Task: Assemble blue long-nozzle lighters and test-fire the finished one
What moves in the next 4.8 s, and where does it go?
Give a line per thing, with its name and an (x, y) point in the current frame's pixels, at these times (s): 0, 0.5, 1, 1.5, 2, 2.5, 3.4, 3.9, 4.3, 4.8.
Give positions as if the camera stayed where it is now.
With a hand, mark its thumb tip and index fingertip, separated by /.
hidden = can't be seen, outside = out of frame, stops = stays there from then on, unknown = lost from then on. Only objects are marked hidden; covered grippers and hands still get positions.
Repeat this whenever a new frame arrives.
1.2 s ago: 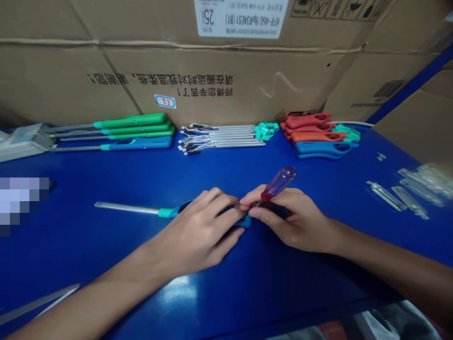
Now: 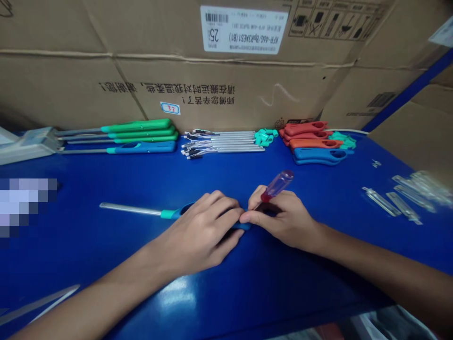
screwdriver with translucent purple handle: (266, 196) (256, 199) (267, 199) (262, 203) (258, 201) (255, 201) (262, 188) (259, 185) (274, 182) (262, 200)
left hand: (241, 229)/(245, 220) (241, 230)/(246, 216) (240, 229)/(245, 220) (237, 227)/(257, 197) (236, 225)/(265, 208) (234, 226)/(270, 207) (237, 228)/(238, 209) stops
right hand: (240, 217)/(252, 217) (249, 211)/(247, 214) (246, 213)/(250, 214) (239, 217)/(253, 217) (247, 211)/(257, 217) (246, 209)/(257, 215) (262, 194)/(251, 200) (238, 199)/(271, 190) (238, 201)/(269, 190) (267, 204)/(251, 215)

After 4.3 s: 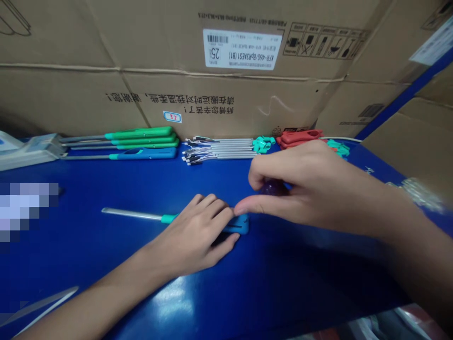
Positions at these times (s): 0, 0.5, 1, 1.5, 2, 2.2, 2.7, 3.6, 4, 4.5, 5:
screwdriver with translucent purple handle: (270, 190) (260, 207) (254, 200) (246, 191) (243, 200) (243, 198) (243, 190) (245, 189) (232, 198) (236, 194) (236, 194)
blue long-nozzle lighter: (173, 219) (174, 219) (172, 218) (170, 216) (168, 216) (167, 215) stops
left hand: (237, 233)/(236, 218) (237, 233)/(237, 217) (234, 233)/(236, 219) (230, 230)/(232, 215) (229, 227)/(230, 215) (228, 226)/(229, 212) (228, 228)/(228, 219) (227, 228)/(228, 217) (227, 228)/(228, 215) stops
right hand: (237, 207)/(267, 197) (264, 210)/(249, 221) (250, 215)/(245, 216) (241, 210)/(242, 204) (236, 219)/(242, 219) (235, 222)/(241, 214) (232, 224)/(248, 203) (237, 206)/(230, 197) (230, 218)/(229, 215) (228, 218)/(234, 207) (224, 219)/(234, 206)

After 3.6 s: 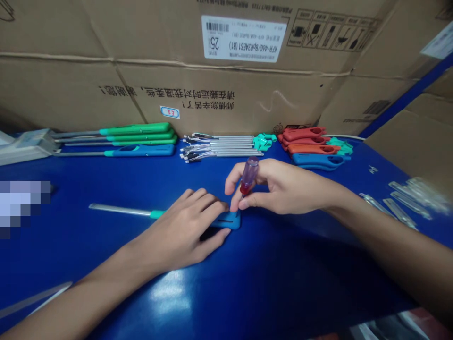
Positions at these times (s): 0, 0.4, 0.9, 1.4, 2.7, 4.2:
screwdriver with translucent purple handle: (245, 189) (232, 198) (236, 194) (236, 194) (235, 187) (232, 185)
right hand: (236, 206)/(229, 197) (229, 219)/(228, 216) (227, 220)/(234, 207) (223, 221)/(234, 206) (223, 215)/(232, 202) (221, 208)/(225, 205)

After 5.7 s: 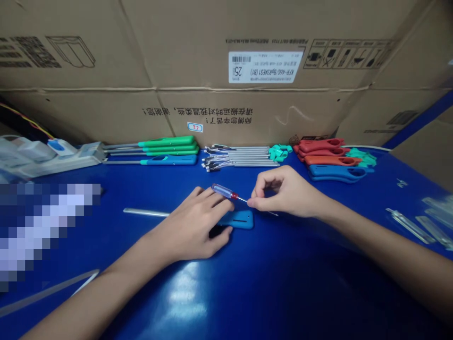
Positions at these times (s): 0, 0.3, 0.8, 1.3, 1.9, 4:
screwdriver with translucent purple handle: (237, 197) (257, 203) (257, 203) (257, 203) (257, 203) (256, 210)
blue long-nozzle lighter: (188, 216) (186, 217) (190, 205) (180, 191) (177, 188) (149, 158)
left hand: (231, 228)/(234, 215) (209, 227)/(209, 221) (207, 209)/(208, 206) (188, 187)/(206, 178) (199, 188)/(203, 179) (163, 153)/(161, 146)
right hand: (248, 203)/(261, 202) (262, 207)/(273, 208) (268, 211)/(271, 216) (268, 213)/(271, 217) (267, 211)/(272, 217) (263, 219)/(270, 219)

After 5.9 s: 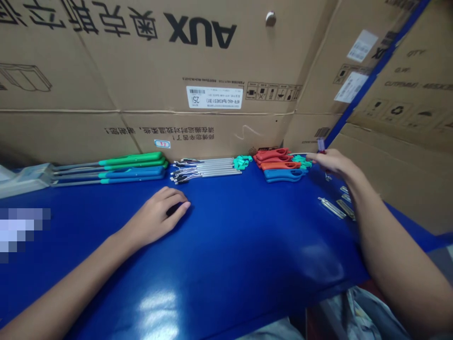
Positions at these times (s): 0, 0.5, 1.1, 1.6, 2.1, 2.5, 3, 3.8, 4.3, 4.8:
screwdriver with translucent purple handle: (322, 149) (312, 160) (284, 162) (248, 192) (236, 206) (238, 206) (237, 207) (238, 212) (229, 211) (220, 210)
blue plastic handle shell half: (285, 173) (283, 173) (255, 186) (178, 258) (184, 236) (182, 231) (180, 232) (180, 234) (169, 236) (154, 239)
blue plastic handle shell half: (285, 176) (283, 177) (256, 191) (180, 263) (185, 241) (183, 236) (180, 237) (181, 239) (181, 234) (181, 229)
left hand: (190, 205)/(189, 206) (190, 207)/(189, 206) (187, 205)/(189, 200) (209, 251)/(211, 220) (198, 240)/(207, 221) (200, 237)/(201, 220) (196, 234)/(199, 222) (197, 238)/(201, 225) unknown
right hand: (309, 148)/(307, 149) (297, 168)/(299, 168) (267, 178)/(275, 175) (233, 184)/(242, 203) (228, 200)/(233, 208) (232, 210)/(236, 208) (234, 212)/(235, 208) (237, 217)/(236, 213) unknown

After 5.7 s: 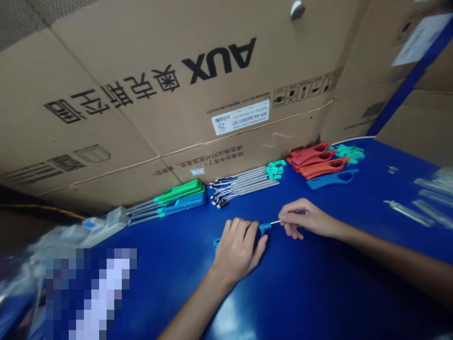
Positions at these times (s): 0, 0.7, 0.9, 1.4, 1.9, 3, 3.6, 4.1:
screwdriver with translucent purple handle: (285, 220) (286, 227) (282, 230) (292, 238) (292, 234) (287, 219) (285, 228) (291, 235)
blue plastic handle shell half: (242, 236) (245, 246) (244, 253) (254, 252) (226, 239) (267, 251) (272, 254) (271, 250)
blue plastic handle shell half: (243, 240) (245, 247) (244, 254) (258, 254) (251, 230) stops
left hand: (265, 239)/(260, 227) (269, 248)/(264, 237) (267, 251)/(261, 241) (266, 252)/(266, 242) (237, 239)/(236, 228) (246, 240)/(243, 226) (257, 255)/(257, 253) (256, 252)/(255, 246)
right hand: (277, 219)/(284, 228) (275, 225)/(281, 233) (270, 226)/(268, 224) (289, 241)/(290, 250) (290, 237)/(291, 242) (289, 224)/(282, 220) (290, 232)/(284, 234) (296, 226)/(291, 235)

